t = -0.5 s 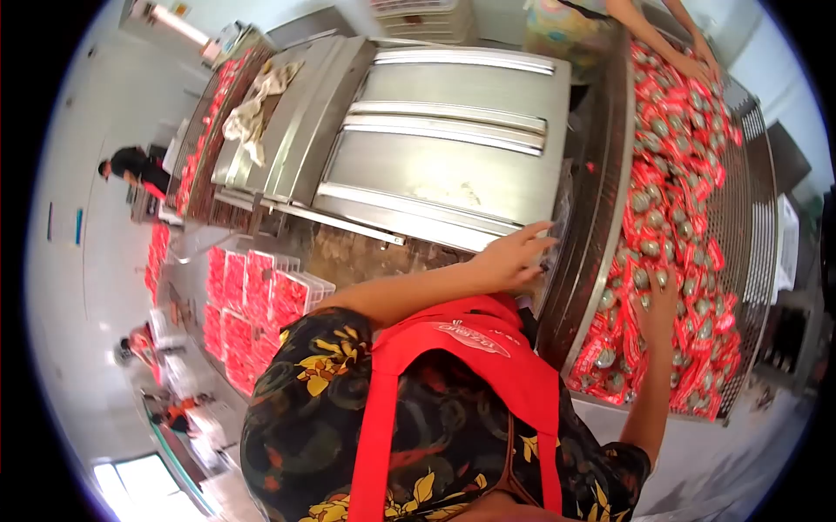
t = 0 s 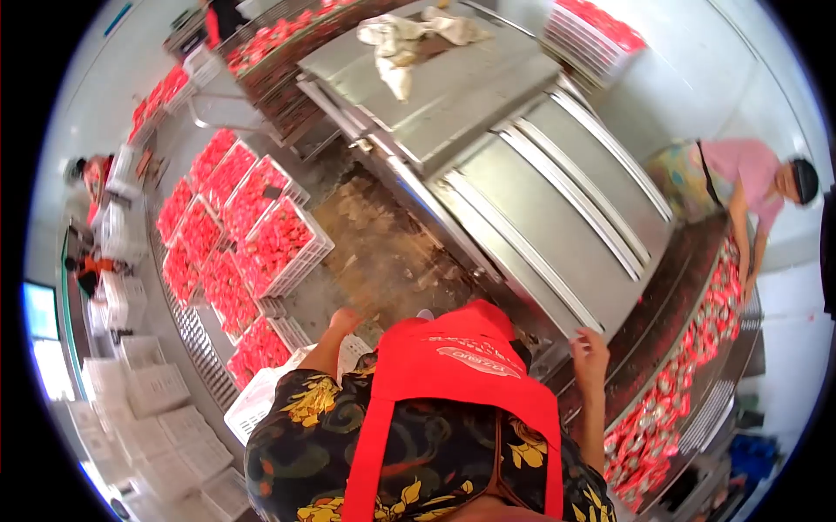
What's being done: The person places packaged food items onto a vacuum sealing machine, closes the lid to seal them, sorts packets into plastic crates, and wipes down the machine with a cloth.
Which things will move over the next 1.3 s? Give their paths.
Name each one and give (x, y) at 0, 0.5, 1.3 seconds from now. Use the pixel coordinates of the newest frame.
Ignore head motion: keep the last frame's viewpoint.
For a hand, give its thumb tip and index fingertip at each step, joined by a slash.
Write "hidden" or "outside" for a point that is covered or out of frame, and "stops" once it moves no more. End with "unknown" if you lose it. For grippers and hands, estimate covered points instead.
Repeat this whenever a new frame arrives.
left hand: (362, 322)/(356, 323) (344, 357)/(341, 356) (305, 309)/(305, 310)
right hand: (575, 344)/(582, 333) (465, 250)/(466, 239) (335, 116)/(334, 104)

